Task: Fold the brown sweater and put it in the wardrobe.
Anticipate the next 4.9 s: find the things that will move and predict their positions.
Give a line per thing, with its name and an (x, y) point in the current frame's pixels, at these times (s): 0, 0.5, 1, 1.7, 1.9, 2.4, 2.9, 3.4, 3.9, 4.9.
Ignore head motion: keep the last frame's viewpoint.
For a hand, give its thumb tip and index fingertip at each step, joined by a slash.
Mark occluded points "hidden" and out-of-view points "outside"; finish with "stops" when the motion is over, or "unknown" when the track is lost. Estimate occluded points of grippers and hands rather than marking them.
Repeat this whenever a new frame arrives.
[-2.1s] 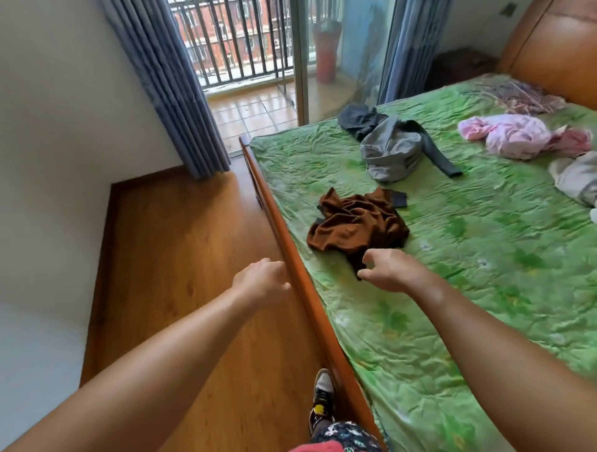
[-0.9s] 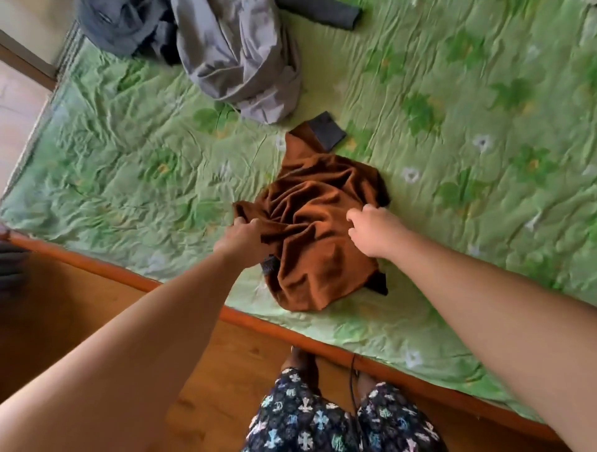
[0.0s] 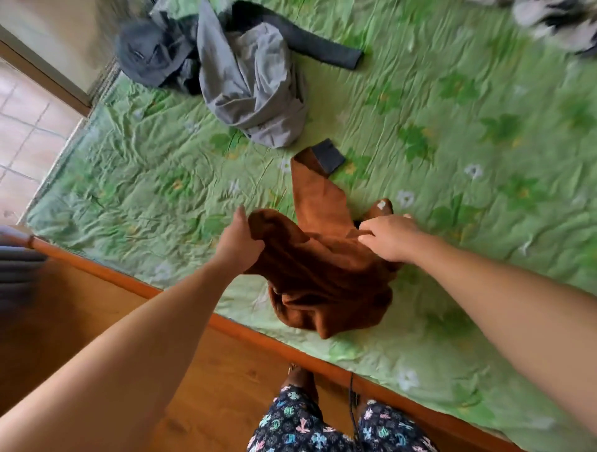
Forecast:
brown sweater: (322, 266) (384, 216) (536, 293) outside outside outside outside outside outside outside
left hand: (257, 243)/(242, 207) (389, 51)/outside unknown
right hand: (355, 231)/(362, 236) outside unknown

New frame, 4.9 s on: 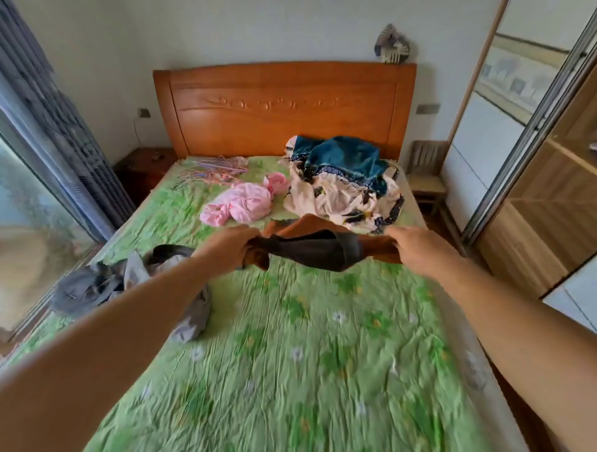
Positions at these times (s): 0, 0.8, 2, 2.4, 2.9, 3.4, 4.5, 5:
brown sweater: (312, 238) (318, 389) (320, 389) (321, 382) (321, 374) (321, 384) (297, 393) (293, 398)
left hand: (252, 246)/(256, 250) outside (273, 322)/(270, 309) (275, 307)/(274, 295) (273, 304)/(270, 291) (281, 329)/(276, 315) (208, 412)/(206, 408) (255, 430)/(254, 399)
right hand: (395, 243)/(387, 239) outside (354, 325)/(353, 317) (363, 305)/(364, 304) (361, 310)/(364, 298) (326, 333)/(331, 317) (245, 389)/(244, 377) (264, 362)/(265, 348)

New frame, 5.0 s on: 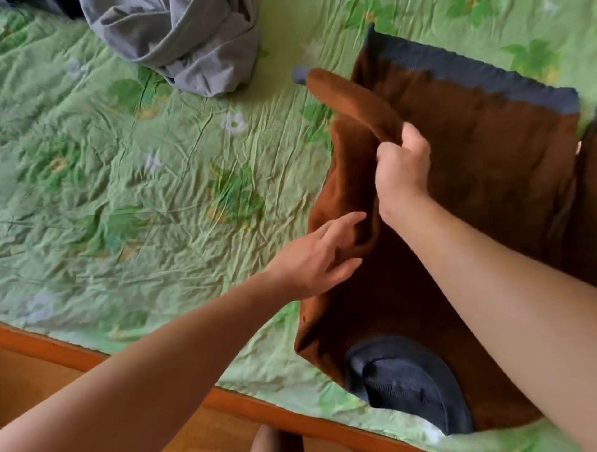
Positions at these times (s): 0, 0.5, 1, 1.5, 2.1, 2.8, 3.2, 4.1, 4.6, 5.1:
brown sweater: (443, 228) (449, 248) (452, 231) (450, 227) (451, 215) (451, 234) (450, 226) (479, 230) (527, 236) (448, 229)
left hand: (354, 259)/(357, 212) (342, 190)/(348, 191) (325, 178)/(332, 183) (321, 202)/(312, 203) (318, 210)/(311, 191) (337, 255)/(332, 211) (356, 268)/(357, 232) (542, 294)/(533, 258) outside (494, 171)/(529, 144)
right hand: (384, 153)/(383, 129) (386, 165)/(400, 142) (447, 108)/(450, 113) (440, 108)/(446, 108) (451, 79)/(452, 68) (359, 211)/(370, 171) (407, 248)/(412, 220) outside (580, 241)/(562, 237) (523, 202)/(520, 174)

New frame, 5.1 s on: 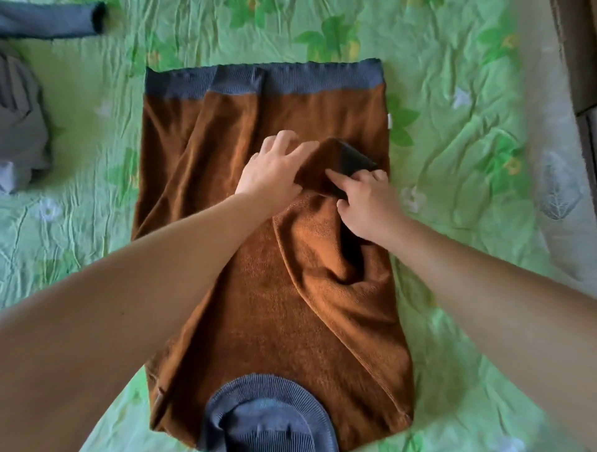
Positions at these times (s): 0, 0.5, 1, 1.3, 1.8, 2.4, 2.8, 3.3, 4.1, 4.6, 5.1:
brown sweater: (271, 252) (265, 248) (263, 246) (264, 249) (268, 247) (263, 246) (249, 246) (252, 190) (274, 276) (280, 277) (276, 243)
left hand: (296, 179)/(315, 142) (278, 189)/(245, 155) (304, 258)/(301, 229) (302, 265)/(295, 230) (279, 388)/(282, 340) (179, 435)/(200, 392) (144, 385)/(167, 367) (197, 289)/(200, 242) (198, 345)/(200, 300) (180, 306)/(185, 296) (139, 182)/(146, 177)
right hand: (339, 199)/(331, 170) (347, 233)/(358, 240) (399, 276)/(403, 270) (409, 271)/(411, 244) (396, 317)/(406, 322) (382, 424)/(362, 376) (378, 384)/(360, 383) (323, 276)/(315, 247) (321, 323)/(325, 295) (376, 319)/(385, 303) (400, 184)/(392, 174)

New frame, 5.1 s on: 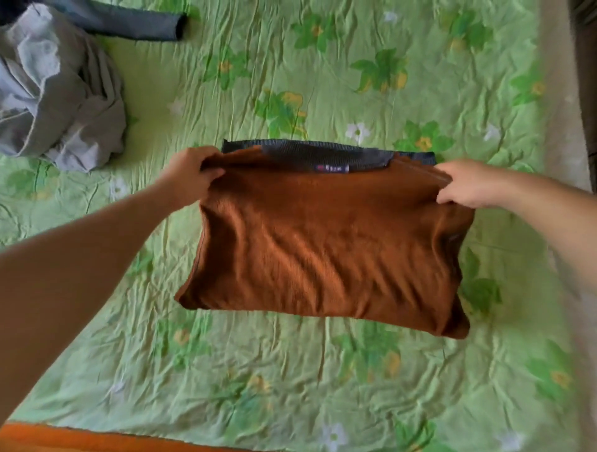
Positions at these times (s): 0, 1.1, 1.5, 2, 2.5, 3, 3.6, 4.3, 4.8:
brown sweater: (326, 238) (325, 231) (327, 229) (311, 236) (332, 242) (386, 228) (384, 232) (387, 236) (302, 246)
left hand: (217, 172)/(223, 169) (229, 172)/(225, 161) (241, 200)/(221, 173) (227, 256)/(205, 239) (278, 290)/(268, 277) (473, 299)/(438, 277) (387, 289)/(378, 256) (338, 289)/(321, 272) (248, 195)/(227, 161)
right hand: (440, 200)/(433, 191) (417, 179)/(425, 173) (328, 201)/(329, 168) (247, 192)/(218, 179) (296, 170)/(278, 171) (455, 190)/(429, 186) (376, 220)/(381, 188) (418, 215)/(426, 217) (299, 295)/(292, 311)

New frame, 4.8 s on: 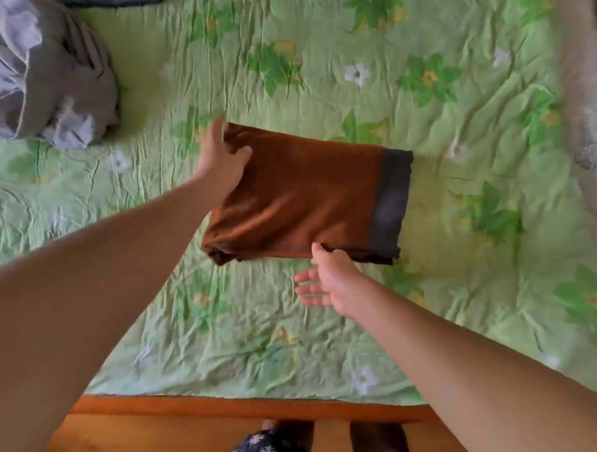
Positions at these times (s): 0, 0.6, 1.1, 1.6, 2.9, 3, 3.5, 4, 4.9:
brown sweater: (311, 196) (310, 199) (307, 202) (397, 267) hidden hidden hidden hidden hidden
left hand: (250, 147)/(224, 114) (270, 206)/(249, 172) (253, 194)/(244, 195) (322, 221)/(290, 193) unknown
right hand: (313, 246)/(307, 264) (329, 212)/(339, 178) (360, 204)/(374, 206) (542, 280)/(584, 243) unknown

